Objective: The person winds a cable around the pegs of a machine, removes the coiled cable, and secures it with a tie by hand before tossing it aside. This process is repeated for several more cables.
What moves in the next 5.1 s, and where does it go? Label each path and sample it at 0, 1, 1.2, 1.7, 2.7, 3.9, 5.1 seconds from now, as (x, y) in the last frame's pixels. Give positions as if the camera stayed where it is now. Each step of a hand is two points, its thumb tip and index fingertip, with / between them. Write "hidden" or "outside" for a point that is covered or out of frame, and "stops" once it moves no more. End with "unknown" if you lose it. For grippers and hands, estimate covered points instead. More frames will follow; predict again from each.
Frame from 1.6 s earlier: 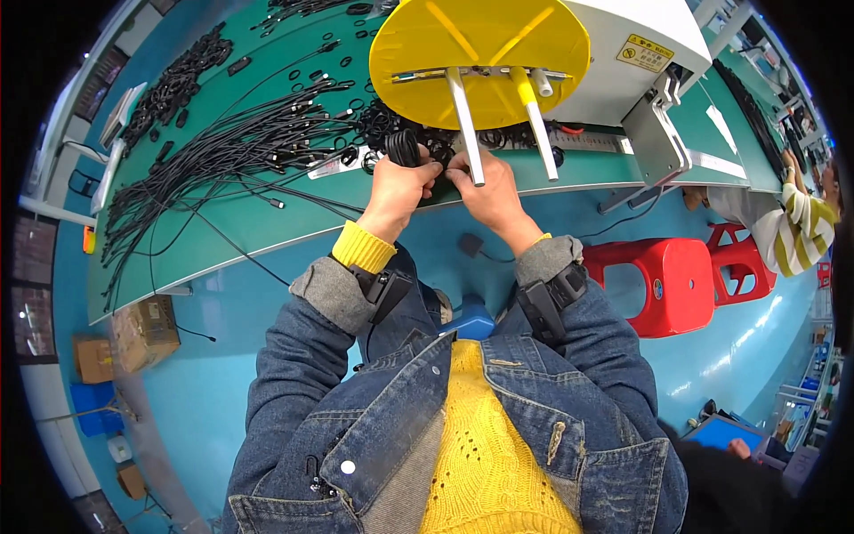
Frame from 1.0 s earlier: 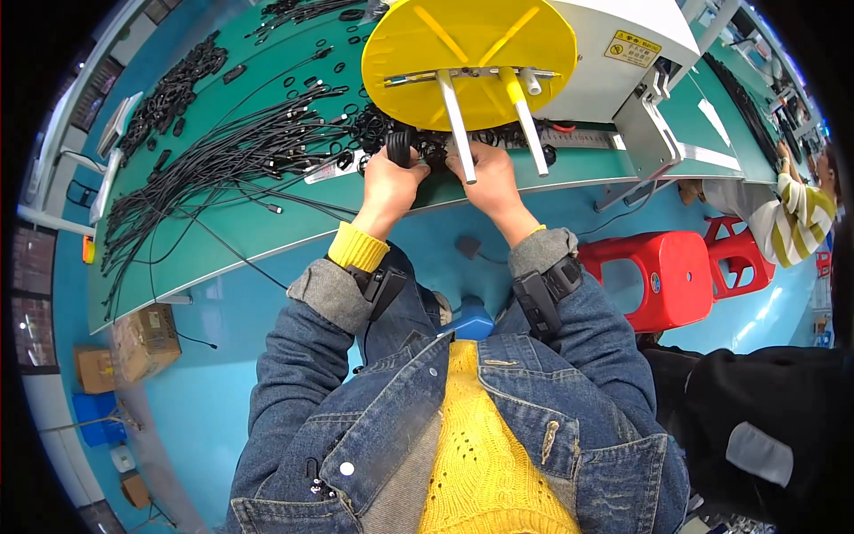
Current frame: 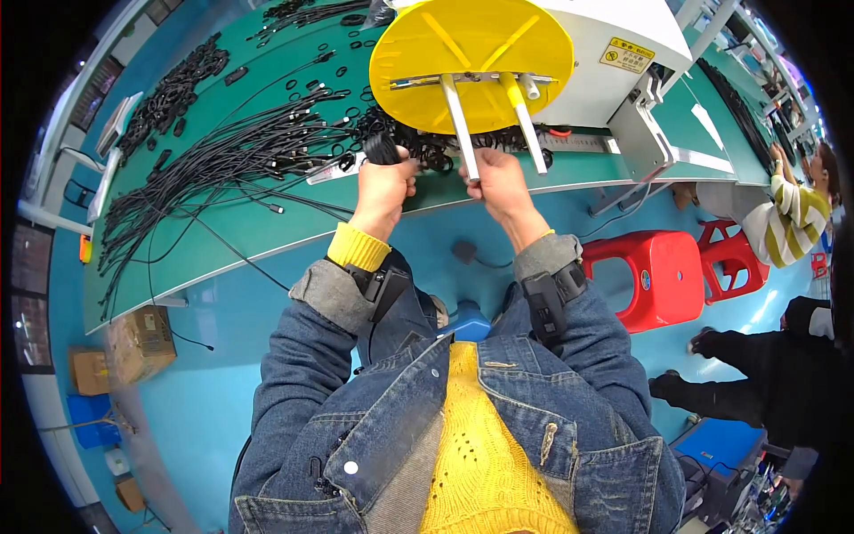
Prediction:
black cable: (380, 148) (396, 150) (397, 150) (376, 144) (417, 220) (454, 254) (461, 290)
small black cable tie band: hidden hidden hidden (469, 169) (459, 239) (485, 255) hidden
left hand: (421, 164)/(414, 161) (432, 160)/(423, 163) (432, 162)/(423, 162) (404, 155)/(401, 149) (450, 230)/(445, 229) (480, 288)/(489, 260) (476, 268)/(475, 298)
right hand: (460, 160)/(457, 166) (458, 163)/(455, 166) (461, 162)/(457, 167) (472, 163)/(469, 167) (472, 245)/(462, 252) (500, 261)/(498, 253) (481, 275)/(476, 258)

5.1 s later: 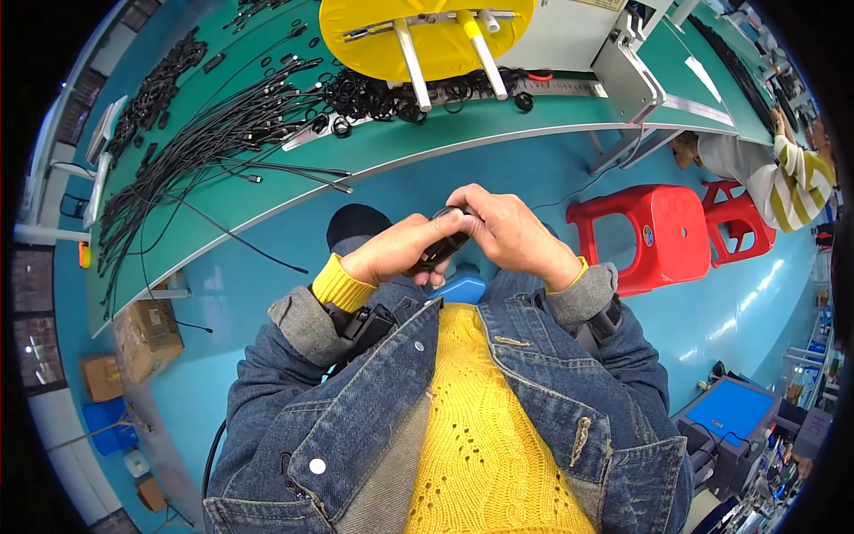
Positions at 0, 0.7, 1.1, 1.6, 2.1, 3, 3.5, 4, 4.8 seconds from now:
black cable: (442, 243) (441, 247) (435, 249) (437, 253) hidden hidden (424, 213) (385, 199) hidden
left hand: (455, 217)/(460, 252) (457, 278)/(449, 267) (444, 271)/(435, 265) (447, 272)/(446, 260) (438, 254)/(437, 248) (444, 258)/(446, 249) (433, 197)/(447, 229) (357, 176)/(411, 185) (166, 145)/(163, 160)
right hand: (461, 225)/(455, 207) (453, 248)/(457, 235) (447, 247)/(449, 236) (443, 249)/(451, 240) (425, 229)/(447, 233) (434, 230)/(445, 234) (478, 187)/(465, 193) (495, 199)/(478, 225) (499, 227)/(493, 248)

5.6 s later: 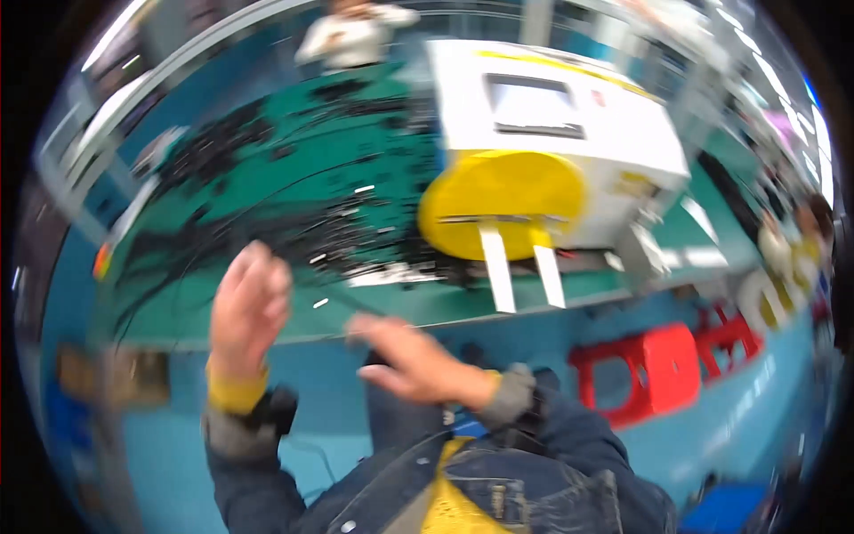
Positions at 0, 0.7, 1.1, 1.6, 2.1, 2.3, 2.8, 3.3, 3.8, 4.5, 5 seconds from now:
black cable: (362, 353) (474, 358) (519, 329) (498, 241) (493, 221) (487, 221) (475, 237) (492, 253) (502, 259) (498, 263) (506, 323)
left hand: (251, 262)/(253, 272) (429, 366)/(440, 360) (508, 338)/(517, 324) (479, 243)/(475, 241) (475, 232)/(473, 231) (467, 235)/(467, 233) (452, 256)/(451, 241) (471, 285)/(472, 264) (519, 283)/(515, 245) (504, 277)/(490, 234) (518, 346)/(507, 327)
right hand: (367, 375)/(367, 327) (558, 381)/(563, 364) (575, 344)/(585, 327) (539, 265)/(548, 252) (529, 241)/(536, 242) (543, 281)/(548, 285) (546, 343)/(550, 347) (533, 357)/(536, 360) (509, 293)/(523, 289) (494, 291)/(528, 242) (518, 323)/(535, 302)

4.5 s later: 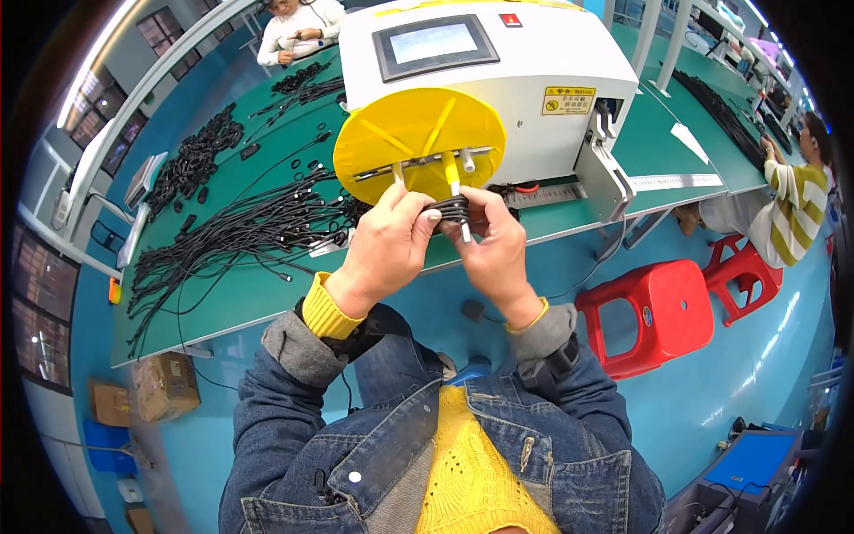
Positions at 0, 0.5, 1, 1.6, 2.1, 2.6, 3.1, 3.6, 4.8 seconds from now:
black cable: (448, 210) (464, 272) (448, 335) (447, 339) (441, 348) (438, 360) (409, 312) (414, 302) (440, 344)
small black cable tie band: hidden hidden hidden hidden hidden hidden (454, 230) (440, 315) hidden
left hand: (434, 222)/(416, 181) (456, 292)/(443, 273) (475, 346)/(472, 345) (465, 352)/(450, 363) (457, 370)/(445, 379) (446, 380)/(445, 385) (427, 322)/(431, 322) (435, 311)/(437, 314) (438, 336)/(473, 335)
right hand: (433, 239)/(465, 182) (464, 269)/(477, 245) (451, 332)/(461, 318) (441, 342)/(445, 331) (443, 350)/(442, 337) (442, 357)/(438, 345) (453, 239)/(455, 226) (444, 315)/(445, 323) (461, 334)/(463, 316)

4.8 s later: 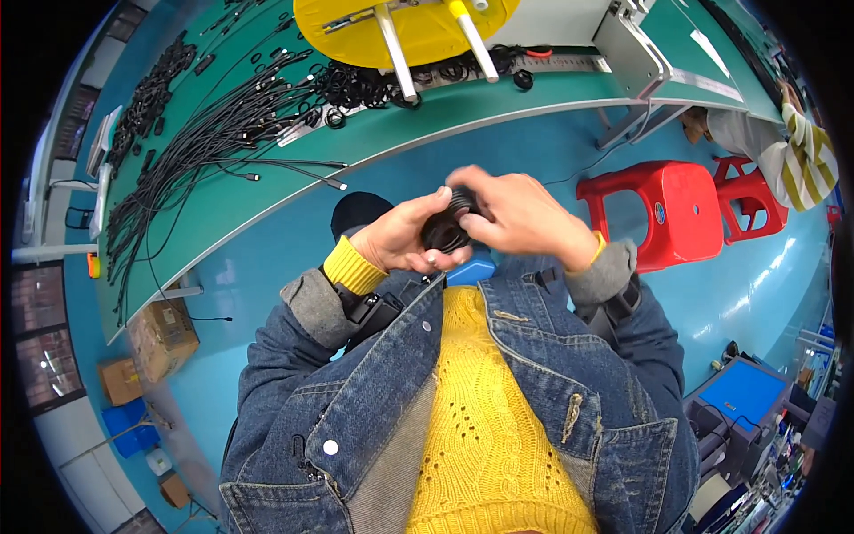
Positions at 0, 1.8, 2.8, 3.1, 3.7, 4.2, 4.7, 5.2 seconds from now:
black cable: (448, 224) (460, 187) (423, 198) (412, 202) (400, 214) (413, 214) hidden hidden
left hand: (448, 213)/(488, 213) (448, 208)/(448, 192) (468, 230)/(457, 218) (401, 180)/(445, 204) (402, 239)/(421, 238) (446, 233)/(434, 237) (163, 127)/(162, 124) (186, 162)/(185, 154)
right hand: (474, 212)/(475, 191) (478, 178)/(479, 171) (438, 197)/(459, 198) (484, 136)/(464, 175) (403, 220)/(400, 165) (407, 193)/(414, 198) (472, 227)/(477, 234) (471, 238)/(476, 234)

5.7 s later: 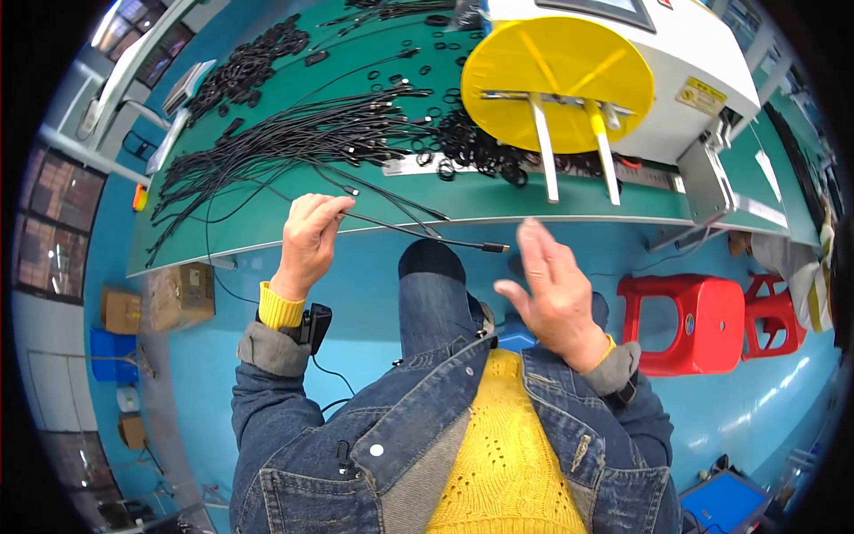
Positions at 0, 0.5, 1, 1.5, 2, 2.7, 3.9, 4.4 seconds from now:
black cable: (380, 224) (457, 164) (537, 111) (519, 104) (547, 138) (560, 154) (541, 157) (543, 157)
left hand: (334, 214)/(347, 203) (535, 254)/(553, 210) (520, 123)/(522, 115) (508, 128)/(510, 113) (528, 161)/(531, 137) (583, 178)/(596, 156) (557, 198)/(575, 170) (566, 185)/(578, 162)
right hand: (515, 274)/(525, 226) (633, 231)/(652, 213) (587, 128)/(598, 134) (610, 224)/(614, 229) (597, 263)/(598, 269) (597, 207)/(594, 209) (589, 190)/(608, 187) (587, 182)/(590, 177)

